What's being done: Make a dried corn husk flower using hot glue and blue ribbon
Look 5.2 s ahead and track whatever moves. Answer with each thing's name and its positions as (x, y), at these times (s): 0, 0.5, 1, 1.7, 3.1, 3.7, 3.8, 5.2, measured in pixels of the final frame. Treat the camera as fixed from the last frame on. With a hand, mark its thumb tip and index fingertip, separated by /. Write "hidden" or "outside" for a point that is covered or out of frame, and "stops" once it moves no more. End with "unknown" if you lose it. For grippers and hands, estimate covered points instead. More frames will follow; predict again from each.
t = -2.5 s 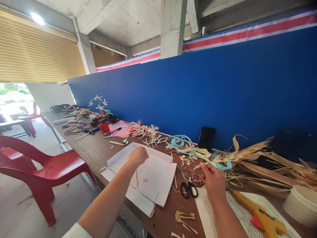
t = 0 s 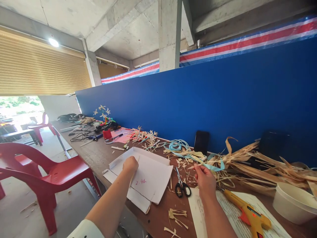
thin wooden stick: (136, 168) (170, 156) (181, 151) hidden (167, 160) (169, 159) (170, 158) (172, 156)
left hand: (134, 166)/(134, 163) (167, 159)/(168, 159) (183, 155)/(182, 157) (191, 163)/(192, 164) (191, 165)/(192, 166) (189, 163)/(191, 167) (190, 164)/(191, 169) (188, 165)/(190, 167)

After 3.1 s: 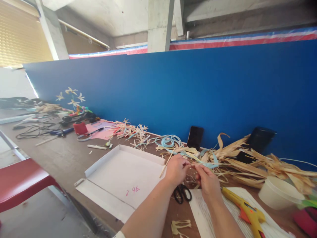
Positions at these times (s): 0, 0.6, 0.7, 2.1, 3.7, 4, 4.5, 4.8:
thin wooden stick: (166, 163) (168, 161) (168, 160) (170, 157) (169, 159) (168, 185) stops
narrow dried corn husk strip: (192, 166) (194, 165) (193, 165) (191, 165) (190, 169) (182, 179) (184, 178) (184, 177)
left hand: (191, 165)/(191, 166) (188, 164)/(189, 167) (188, 164)/(189, 169) (185, 165)/(186, 166) (191, 164)/(191, 162) (188, 160)/(189, 162) (186, 157)/(188, 160) (185, 157)/(188, 160)
right hand: (196, 165)/(194, 164) (198, 164)/(197, 164) (198, 164)/(197, 164) (196, 165)/(195, 165) (188, 166)/(186, 169) (184, 169)/(183, 173) (184, 170)/(182, 174) (184, 170)/(183, 175)

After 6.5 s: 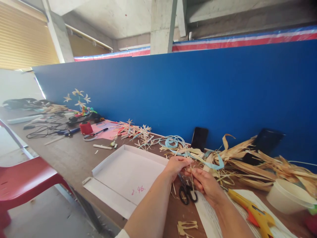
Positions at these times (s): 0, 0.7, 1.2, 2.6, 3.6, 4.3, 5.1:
thin wooden stick: (174, 187) (175, 157) (172, 163) (171, 165) (170, 165) (173, 187) (173, 159)
narrow dried corn husk strip: (192, 176) (200, 164) (201, 165) (202, 166) (200, 166) (192, 166) (196, 169)
left hand: (193, 160)/(193, 162) (198, 163)/(199, 164) (199, 164)/(200, 165) (200, 164)/(200, 166) (197, 168)/(198, 169) (195, 167)/(190, 170) (194, 169)/(194, 169)
right hand: (191, 169)/(188, 171) (200, 164)/(199, 164) (204, 162)/(204, 165) (205, 162)/(205, 164) (202, 167)/(201, 166) (197, 170)/(191, 163) (198, 170)/(196, 170)

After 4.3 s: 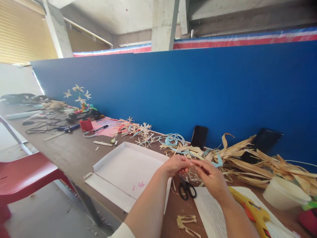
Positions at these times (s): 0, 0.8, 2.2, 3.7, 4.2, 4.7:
thin wooden stick: (173, 183) (174, 156) (173, 158) (174, 155) (174, 156) (173, 158)
narrow dried corn husk strip: (192, 163) (196, 166) (195, 166) (195, 162) (197, 163) (199, 162)
left hand: (195, 164)/(190, 167) (194, 166)/(194, 166) (193, 165)/(193, 166) (192, 162)/(193, 162) (194, 163)/(197, 164) (195, 163)/(198, 164)
right hand: (197, 166)/(191, 160) (197, 167)/(195, 167) (197, 167)/(196, 168) (198, 163)/(200, 165) (200, 164)/(197, 163) (205, 162)/(202, 162)

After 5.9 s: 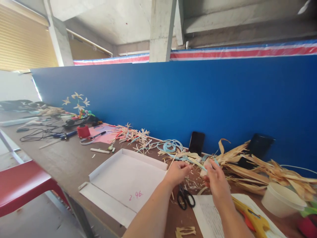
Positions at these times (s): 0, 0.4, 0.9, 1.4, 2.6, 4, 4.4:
narrow dried corn husk strip: (197, 164) (196, 168) (197, 165) (198, 173) (200, 181) (202, 173) (200, 173)
left hand: (191, 167)/(192, 170) (195, 170)/(195, 173) (191, 167)/(192, 166) (198, 173)/(197, 173) (196, 169)/(198, 172) (201, 177)/(200, 178) (199, 177)/(198, 176)
right hand: (206, 166)/(206, 162) (199, 167)/(196, 165) (203, 166)/(202, 167) (199, 167)/(199, 167) (201, 167)/(202, 170) (204, 167)/(206, 168) (207, 166)/(206, 166)

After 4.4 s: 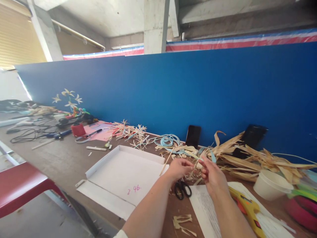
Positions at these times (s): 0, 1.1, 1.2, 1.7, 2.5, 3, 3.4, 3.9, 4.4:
left hand: (195, 168)/(195, 167) (189, 165)/(189, 167) (186, 162)/(186, 163) (190, 164)/(189, 164) (189, 166)/(188, 167) (189, 167)/(188, 168) (189, 168)/(188, 168) (187, 166)/(186, 167) (189, 166)/(188, 168)
right hand: (203, 158)/(202, 158) (197, 161)/(199, 163) (198, 161)/(200, 162) (195, 161)/(197, 162) (197, 160)/(195, 161) (197, 160)/(196, 163) (198, 161)/(196, 163) (200, 159)/(194, 159) (195, 161)/(194, 160)

